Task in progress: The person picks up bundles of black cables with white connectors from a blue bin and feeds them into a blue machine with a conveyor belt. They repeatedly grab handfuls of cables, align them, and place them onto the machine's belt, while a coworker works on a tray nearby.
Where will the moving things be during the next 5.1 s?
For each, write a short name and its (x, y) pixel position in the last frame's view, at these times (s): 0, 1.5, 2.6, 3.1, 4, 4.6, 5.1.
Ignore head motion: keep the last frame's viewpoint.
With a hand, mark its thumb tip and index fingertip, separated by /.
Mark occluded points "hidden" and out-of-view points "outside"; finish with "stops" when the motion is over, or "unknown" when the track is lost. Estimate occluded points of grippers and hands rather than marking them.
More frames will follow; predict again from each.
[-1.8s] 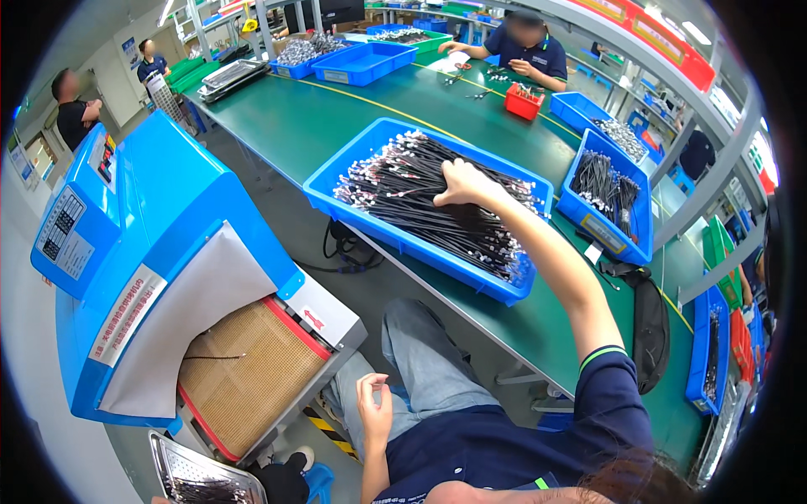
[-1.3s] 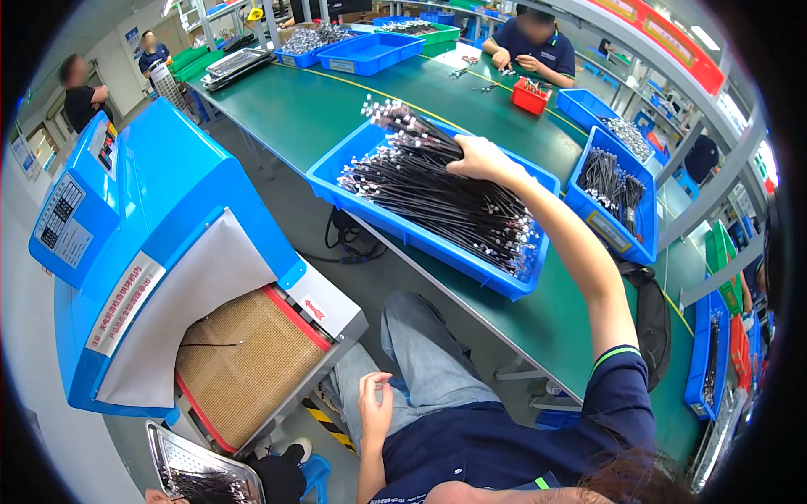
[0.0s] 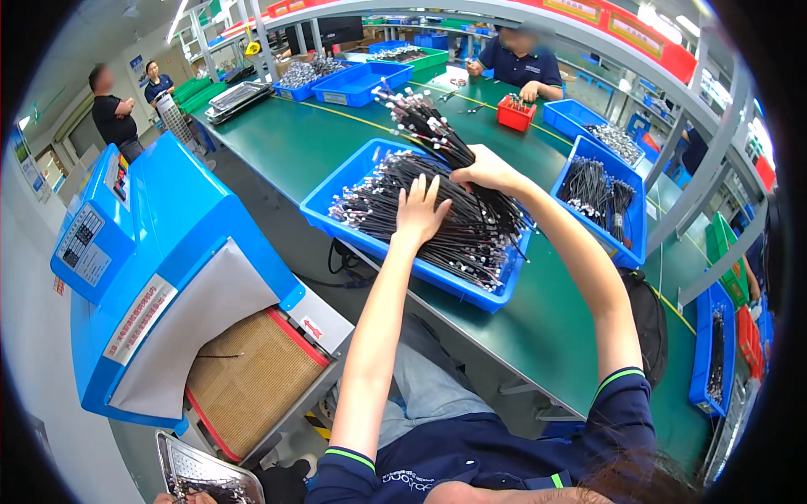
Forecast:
thick bundle of black cables: (460, 157) (530, 132) (377, 408) (371, 420) (367, 417) (348, 419) (329, 425)
left hand: (449, 203)/(434, 176) (411, 199)/(453, 182) (392, 431)/(390, 418) (393, 412)/(384, 401) (385, 408)/(375, 400) (366, 410)/(359, 407) (351, 420)/(347, 415)
right hand: (458, 180)/(459, 174) (512, 111)/(515, 99) (384, 419)/(384, 414) (369, 412)/(370, 410) (360, 405)/(363, 401) (340, 402)/(347, 404) (328, 404)/(333, 408)

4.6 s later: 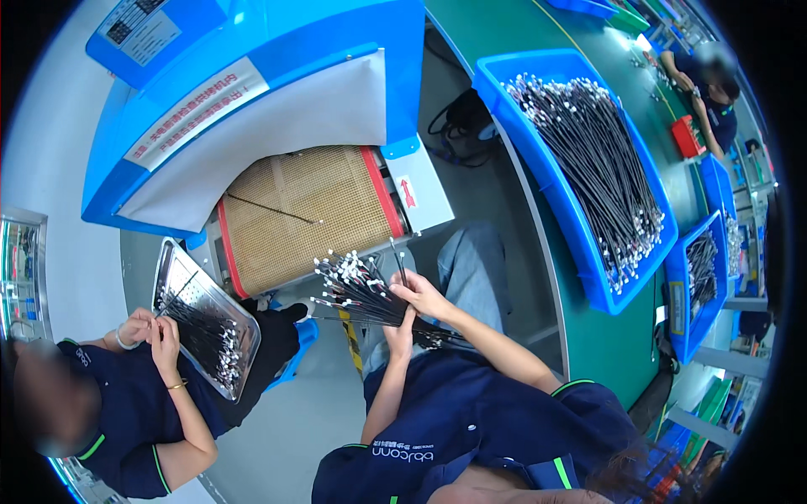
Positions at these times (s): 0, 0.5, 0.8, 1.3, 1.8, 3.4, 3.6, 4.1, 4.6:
thick bundle of black cables: (388, 306) (365, 304) (359, 296) (370, 295) (373, 291) (382, 284) stops
left hand: (411, 306)/(405, 299) (390, 309)/(388, 300) (382, 307)/(383, 300) (388, 299)/(389, 291) (390, 297)/(387, 285) (398, 295)/(392, 282) stops
right hand: (393, 287)/(397, 291) (379, 283)/(381, 289) (375, 293)/(376, 291) (382, 282)/(384, 280) (385, 283)/(392, 281) (400, 281)/(402, 277) stops

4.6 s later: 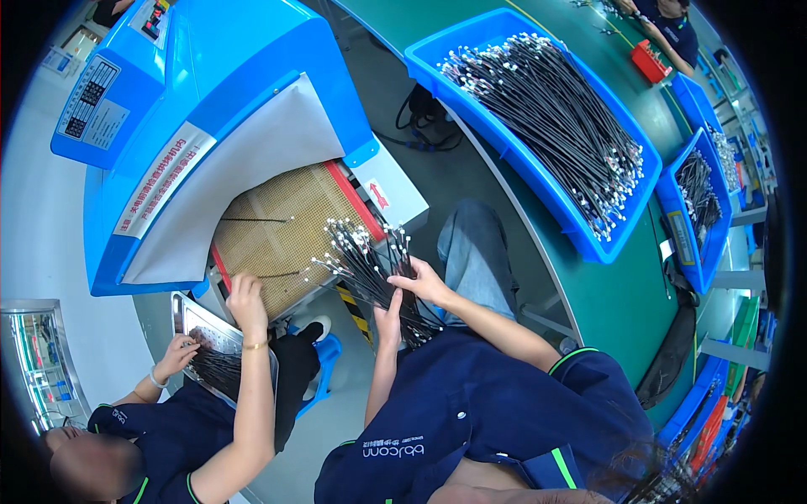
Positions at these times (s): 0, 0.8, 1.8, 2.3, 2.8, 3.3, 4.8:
thick bundle of black cables: (382, 285) (391, 287) (431, 307) (438, 324) (441, 324) (437, 320) (446, 316)
left hand: (397, 291)/(391, 280) (413, 298)/(407, 288) (456, 312)/(451, 311) (427, 334)/(413, 294) (423, 339)/(422, 309) (401, 309)/(402, 304) (418, 313)/(420, 297)
right hand: (391, 280)/(394, 272) (407, 281)/(409, 272) (410, 314)/(416, 294) (433, 342)/(427, 324) (454, 318)/(452, 307) (448, 295)/(449, 292) (473, 284)/(474, 281)

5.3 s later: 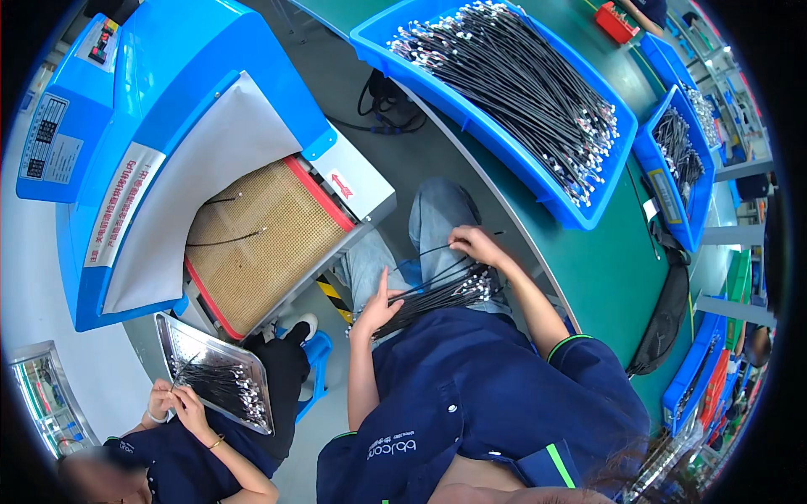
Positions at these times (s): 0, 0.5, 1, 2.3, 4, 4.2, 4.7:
thick bundle of black cables: (426, 300) (422, 303) (422, 303) (422, 303) (427, 312) (420, 318) (419, 315)
single black cable: (441, 248) (420, 258) (434, 250) (435, 256) hidden hidden hidden
left hand: (401, 299)/(393, 274) (357, 287)/(359, 285) (390, 281)/(391, 277) (388, 281)/(386, 275) (433, 328)/(426, 295) (405, 335)/(397, 317) (415, 359)/(415, 351)
right hand: (452, 248)/(453, 243) (456, 256)/(451, 247) (416, 269)/(411, 264) (402, 276)/(400, 269) (458, 346)/(457, 327) (434, 342)/(418, 308) (409, 317)/(411, 279)

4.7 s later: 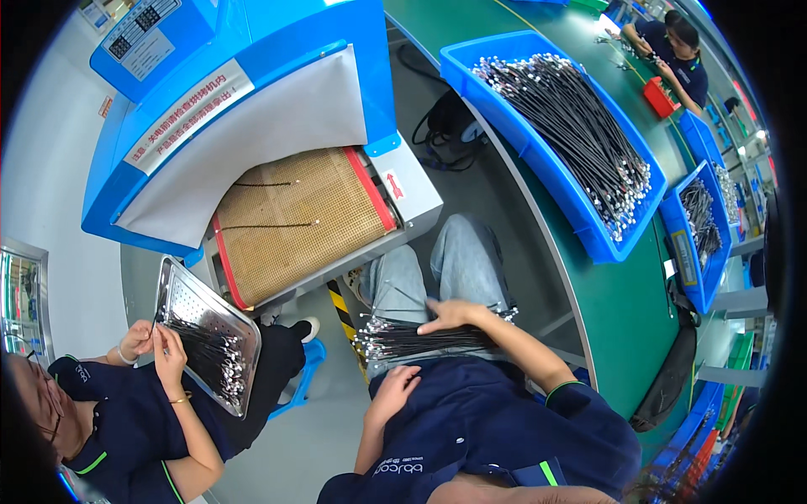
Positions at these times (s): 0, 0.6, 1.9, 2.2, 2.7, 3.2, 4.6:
thick bundle of black cables: (431, 338) (411, 288) (413, 310) (387, 297) (396, 312) (395, 310) (412, 303)
small bundle of black cables: hidden hidden hidden hidden (603, 126) (622, 98) hidden
left hand: (418, 378)/(419, 371) (441, 331)/(419, 300) (432, 324)/(428, 317) (423, 320)/(414, 309) (423, 324)/(414, 317) (418, 317)/(411, 312) (437, 328)/(432, 297)
right hand: (422, 334)/(431, 301) (415, 318)/(406, 294) (374, 256)/(358, 251) (435, 202)/(423, 148) (593, 125)/(607, 119) (611, 105)/(626, 97) (433, 326)/(437, 310)

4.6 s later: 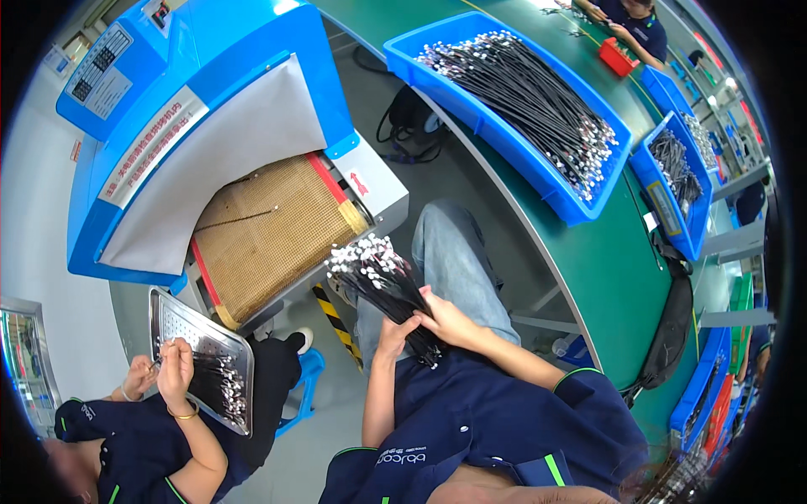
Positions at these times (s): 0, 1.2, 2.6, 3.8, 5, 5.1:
thick bundle of black cables: (393, 296) (417, 289) (368, 289) (363, 289) (355, 293) (355, 293)
left hand: (422, 316)/(413, 287) (436, 319)/(439, 297) (404, 304)/(403, 301) (398, 306)/(400, 306) (386, 308)/(390, 308) (384, 308)/(389, 307)
right hand: (418, 315)/(420, 299) (383, 217)/(366, 201) (384, 278)/(387, 271) (381, 281)/(387, 275) (370, 276)/(374, 270) (369, 278)/(372, 272)

